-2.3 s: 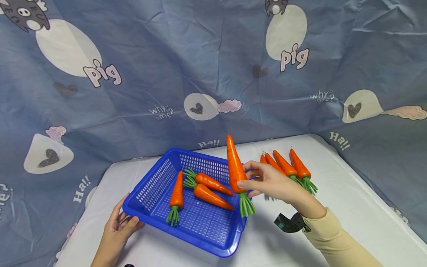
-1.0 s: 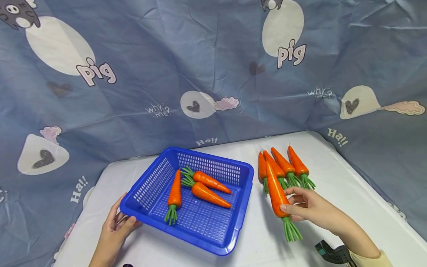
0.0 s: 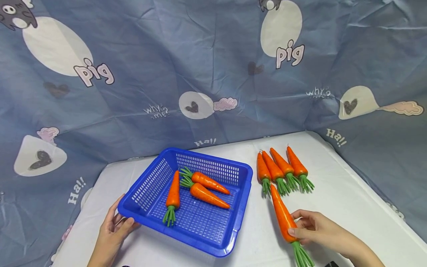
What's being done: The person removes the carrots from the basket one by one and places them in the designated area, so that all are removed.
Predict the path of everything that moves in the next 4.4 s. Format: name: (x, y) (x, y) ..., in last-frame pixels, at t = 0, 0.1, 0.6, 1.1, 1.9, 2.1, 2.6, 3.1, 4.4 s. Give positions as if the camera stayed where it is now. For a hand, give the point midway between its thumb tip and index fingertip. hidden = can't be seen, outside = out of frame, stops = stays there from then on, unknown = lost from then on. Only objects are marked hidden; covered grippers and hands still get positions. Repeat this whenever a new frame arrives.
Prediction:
orange carrot with green top: (286, 222) (286, 224) (285, 228) (283, 226) (281, 226) (281, 226) (280, 224) (278, 223) (253, 232)
right hand: (285, 227) (285, 229) (285, 234) (283, 232) (281, 231) (280, 230) (280, 229) (280, 226) (253, 232)

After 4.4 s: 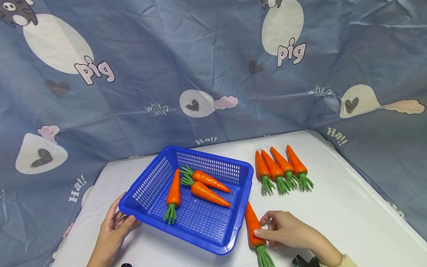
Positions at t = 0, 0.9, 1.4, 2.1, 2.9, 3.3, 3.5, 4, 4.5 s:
orange carrot with green top: (254, 230) (255, 232) (277, 230) (282, 225) (277, 215) stops
right hand: (254, 231) (252, 231) (272, 230) (278, 225) (281, 208) (250, 188) (225, 185) (180, 184) (167, 198)

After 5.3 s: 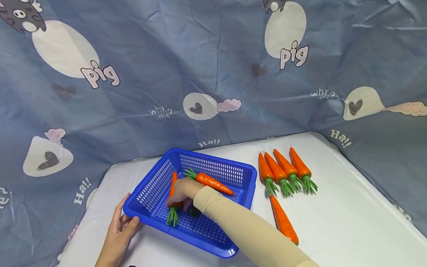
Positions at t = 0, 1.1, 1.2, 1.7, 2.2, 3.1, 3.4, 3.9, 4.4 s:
orange carrot with green top: (174, 197) (169, 194) (168, 194) (169, 192) (178, 185) (206, 172) (221, 172) (254, 175) (290, 185)
right hand: (169, 201) (166, 201) (165, 200) (167, 198) (176, 191) (205, 179) (219, 177) (251, 179) (287, 188)

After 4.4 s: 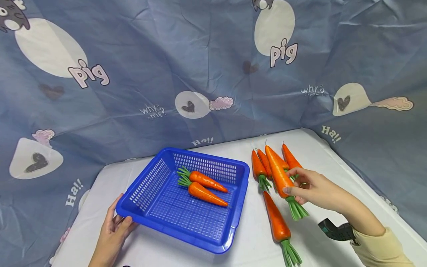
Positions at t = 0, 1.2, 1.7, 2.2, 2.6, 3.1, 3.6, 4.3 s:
orange carrot with green top: (282, 181) (308, 223) (304, 228) (300, 226) (295, 222) (293, 220) stops
right hand: (279, 184) (306, 226) (304, 233) (299, 230) (296, 227) (294, 225) stops

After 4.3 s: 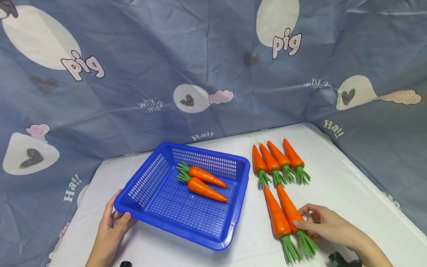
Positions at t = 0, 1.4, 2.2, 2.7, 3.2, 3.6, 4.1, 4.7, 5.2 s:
orange carrot with green top: (294, 217) (294, 216) (282, 220) stops
orange carrot with green top: (202, 175) (202, 175) (202, 175) (202, 175) (202, 175) (202, 175) (202, 175) (188, 176) (176, 184)
right hand: (292, 219) (297, 217) (277, 192) (237, 186) (204, 177) (191, 177) (184, 176) (179, 179) (168, 192)

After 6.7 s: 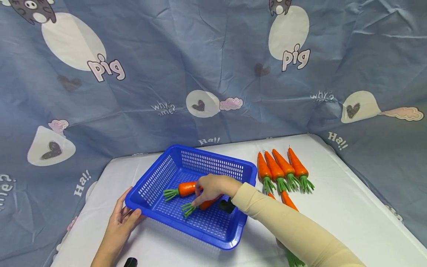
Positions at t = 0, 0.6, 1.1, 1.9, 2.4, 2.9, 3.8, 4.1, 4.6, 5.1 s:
orange carrot with green top: (206, 202) (204, 195) (203, 195) (200, 199) stops
right hand: (192, 202) (203, 192) (202, 192) (199, 194) (201, 195) (202, 197) (206, 196) (206, 197) (202, 194) (203, 195)

